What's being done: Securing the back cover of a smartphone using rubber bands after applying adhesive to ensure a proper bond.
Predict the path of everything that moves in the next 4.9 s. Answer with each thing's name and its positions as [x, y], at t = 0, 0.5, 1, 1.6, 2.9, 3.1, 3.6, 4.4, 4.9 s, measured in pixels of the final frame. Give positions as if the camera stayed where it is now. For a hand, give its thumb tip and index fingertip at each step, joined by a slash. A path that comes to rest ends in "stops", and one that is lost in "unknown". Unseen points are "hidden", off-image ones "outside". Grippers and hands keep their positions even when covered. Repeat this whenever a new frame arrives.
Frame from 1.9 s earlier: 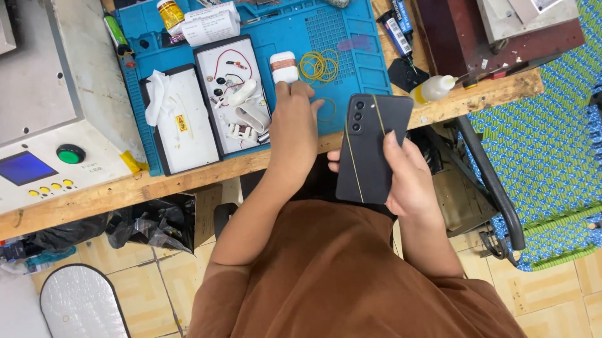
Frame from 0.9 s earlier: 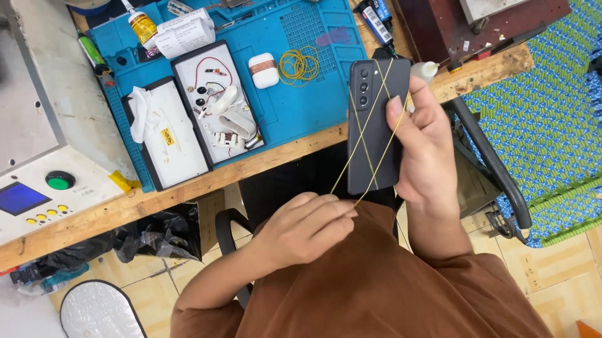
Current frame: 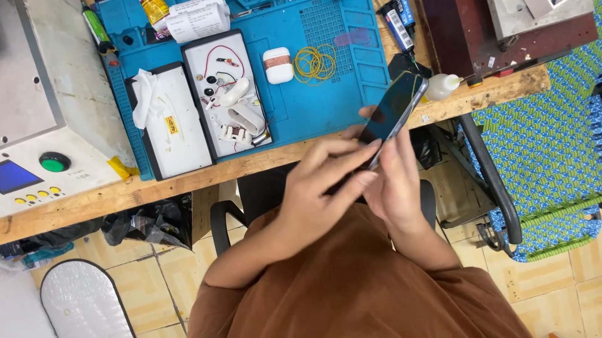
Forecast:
black smartphone: [388, 120] [373, 144] [355, 154] [341, 168] [371, 161] [377, 159] [357, 166] [359, 175] [350, 188]
yellow rubber band: hidden hidden [312, 60] [336, 123] [357, 141] [369, 132] [342, 146] [327, 165] [318, 184]
yellow rubber band: hidden hidden hidden hidden hidden hidden hidden [317, 70] [342, 164]
left hand: [360, 168]/[371, 150] [296, 75]/[296, 71] [305, 52]/[307, 54] [326, 121]/[330, 119] [311, 153]/[314, 171] [315, 126]/[320, 107] [321, 85]/[315, 89] [310, 74]/[316, 64] [327, 156]/[323, 144]
right hand: [391, 142]/[360, 114] [393, 137]/[358, 124] [365, 149]/[357, 134] [348, 157]/[342, 116] [391, 146]/[387, 116] [394, 143]/[386, 115] [378, 174]/[374, 145] [369, 181]/[365, 163] [359, 190]/[348, 165]

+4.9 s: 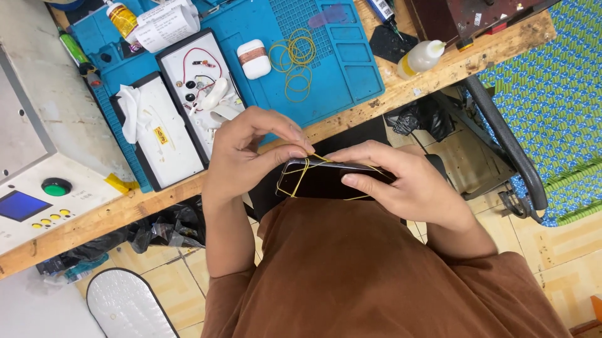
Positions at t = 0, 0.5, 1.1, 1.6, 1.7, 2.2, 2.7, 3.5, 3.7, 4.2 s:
black smartphone: [334, 178] [355, 148] [348, 190] [344, 159] [335, 162] [332, 163] [379, 152] [343, 161] [341, 163] [331, 174]
yellow rubber band: [300, 178] [334, 131] [321, 189] [318, 143] [303, 150] [303, 146] [331, 170] [363, 196] [365, 196] [364, 202]
yellow rubber band: [318, 156] [340, 160] [346, 193] [339, 155] [330, 158] [325, 158] [355, 163] [350, 182] [350, 183] [349, 192]
yellow rubber band: hidden hidden hidden [296, 90] [296, 90] [296, 90] [296, 90] [296, 90] [289, 99] [307, 124]
left hand: [303, 150]/[295, 138] [306, 202]/[286, 220] [263, 147]/[293, 187] [318, 193]/[321, 183] [320, 183]/[312, 179] [245, 143]/[249, 123] [293, 88]/[286, 87] [280, 85]/[273, 81] [282, 86]/[277, 90] [310, 129]/[314, 122]
right hand: [344, 180]/[330, 155] [375, 140]/[370, 123] [357, 170]/[340, 165] [363, 148]/[354, 130] [354, 154]/[346, 135] [348, 162]/[339, 142] [391, 152]/[405, 128] [350, 142]/[337, 126] [347, 148]/[336, 133] [333, 161]/[321, 122]

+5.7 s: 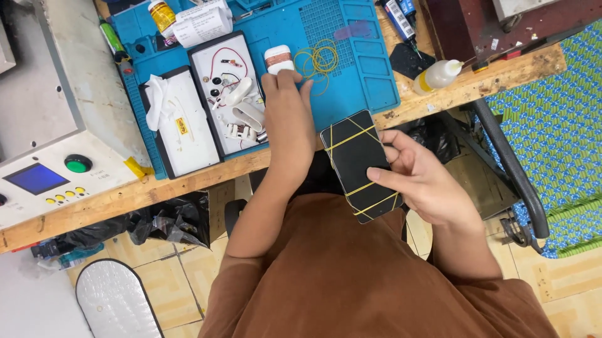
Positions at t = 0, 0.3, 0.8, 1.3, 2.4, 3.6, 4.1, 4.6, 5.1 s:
black smartphone: [361, 166] [367, 169] [348, 189] [394, 132] [358, 165] [339, 160] [327, 167] [323, 174] [291, 54]
yellow rubber band: [376, 204] [402, 194] [389, 205] [424, 173] [399, 196] [375, 192] [359, 200] [363, 198] [303, 9]
yellow rubber band: [362, 189] [382, 186] [369, 199] [407, 161] [379, 186] [356, 180] [342, 189] [342, 188] [296, 49]
yellow rubber band: [350, 138] [345, 156] [323, 181] [378, 109] [329, 158] [310, 146] [299, 157] [283, 164] [264, 117]
yellow rubber band: [318, 84] [326, 81] [349, 154] [368, 165] [360, 170] [336, 161] [324, 169] [314, 175] [278, 84]
left hand: [306, 80]/[295, 78] [319, 79]/[316, 83] [335, 145]/[319, 134] [307, 208]/[306, 198] [297, 171]/[301, 190] [317, 181]/[280, 162] [284, 175]/[272, 160] [285, 178]/[265, 137] [262, 109]/[254, 90]
right hand: [371, 174]/[366, 139] [379, 168]/[374, 124] [359, 180]/[349, 163] [412, 126]/[406, 117] [371, 154]/[365, 147] [353, 150]/[349, 132] [341, 157]/[328, 131] [327, 159]/[307, 130] [332, 64]/[300, 45]

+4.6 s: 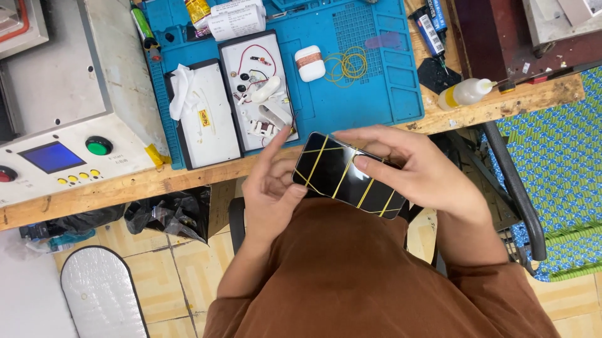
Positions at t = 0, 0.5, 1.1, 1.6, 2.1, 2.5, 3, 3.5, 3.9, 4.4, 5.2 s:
black smartphone: [348, 176] [329, 54] outside [262, 16] [275, 26] [274, 23] [281, 9] [272, 19] [277, 21] [267, 27] [281, 27]
yellow rubber band: [388, 202] [345, 11] outside outside outside outside outside outside outside outside outside
yellow rubber band: [367, 191] [332, 49] outside [264, 11] [276, 22] [277, 24] [285, 6] [277, 20] [280, 20] [275, 28] [281, 22]
yellow rubber band: [316, 161] [300, 111] [291, 42] [283, 67] [292, 73] [291, 76] [297, 67] [292, 76] [292, 79] stops
yellow rubber band: [342, 176] [313, 81] [279, 6] [276, 43] [287, 54] [285, 54] [291, 41] [285, 50] [288, 51] [285, 57] [289, 53]
left hand: [308, 177]/[290, 134] [299, 105]/[287, 86] outside [217, 2]/outside [231, 16]/outside [229, 15]/outside [288, 59]/outside [225, 6]/outside [294, 64]/outside outside outside
right hand: [355, 161]/[336, 130] [368, 68]/[335, 46] outside outside/[237, 21] outside/[243, 28] outside/[242, 25] outside/[251, 10] outside/[243, 31] outside/[255, 14] outside/[244, 36] outside/[247, 32]

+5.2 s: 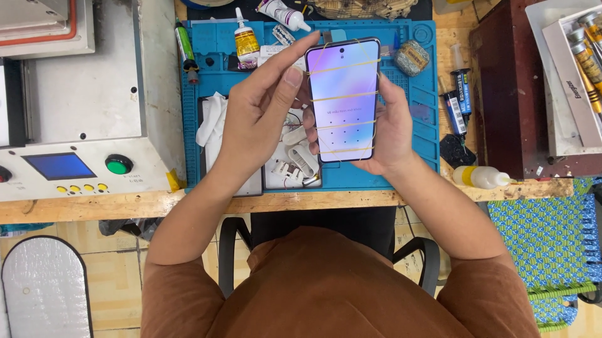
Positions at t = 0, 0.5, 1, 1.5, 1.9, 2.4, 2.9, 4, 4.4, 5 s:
yellow rubber band: [346, 150] [346, 148] [355, 144] [357, 144] [361, 145] [353, 151] [352, 153] [353, 154] [347, 149] [350, 150]
left hand: [294, 75]/[310, 38] [329, 111]/[310, 33] [353, 144]/[306, 31] [353, 143]/[310, 30] [355, 141]/[311, 33] [312, 90]/[313, 33] [318, 94]/[316, 37] [323, 97]/[323, 42] [310, 86]/[309, 41] [308, 86]/[307, 36]
right hand: [382, 76]/[307, 95] [382, 73]/[311, 83] [382, 68]/[309, 80] [383, 67]/[309, 81] [385, 70]/[312, 82] [387, 70]/[314, 93] [388, 75]/[317, 95] [389, 68]/[310, 81] stops

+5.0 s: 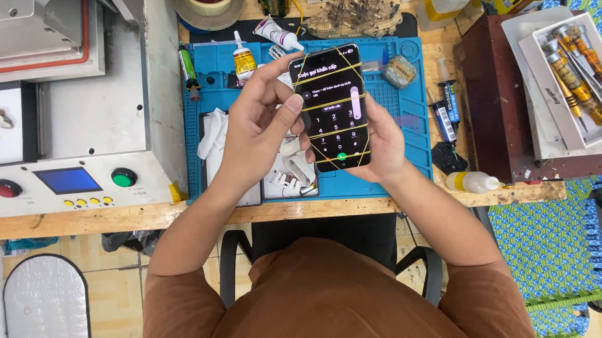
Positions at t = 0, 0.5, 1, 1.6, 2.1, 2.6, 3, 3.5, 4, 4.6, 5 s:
black smartphone: [331, 108] [332, 109] [318, 122] [361, 222] [381, 197] [311, 230] [198, 331] [235, 327] [277, 286] [269, 293] [269, 293]
yellow rubber band: [327, 74] [329, 75] [314, 80] [351, 185] [373, 159] [296, 195] [176, 310] [214, 315] hidden hidden hidden
yellow rubber band: [331, 103] [333, 104] [322, 106] [356, 206] [376, 182] [307, 215] [265, 271] [230, 319] hidden hidden hidden
yellow rubber band: [341, 158] [342, 158] [338, 161] [370, 256] [384, 234] [324, 266] [292, 300] [265, 331] hidden hidden hidden
yellow rubber band: [338, 131] [338, 133] [330, 134] [360, 233] [380, 208] [315, 240] [279, 285] [248, 323] hidden hidden hidden
curled white paper receipt: [271, 78] [271, 78] [271, 78] [271, 78] [294, 94] [261, 288] outside outside outside outside [290, 329]
left hand: [299, 100]/[297, 55] [301, 102]/[298, 57] [280, 98]/[302, 105] [196, 202]/[190, 179] [290, 104]/[287, 97] [287, 277]/[235, 293] outside outside outside outside [291, 332]/[261, 335]
right hand: [363, 93]/[304, 98] [364, 93]/[306, 99] [344, 97]/[320, 97] [368, 203]/[354, 202] [376, 195]/[366, 164] [314, 225]/[305, 192] outside/[197, 311] [235, 326]/[225, 320] [282, 286]/[265, 262] [297, 334]/[300, 323] [297, 313]/[286, 302]

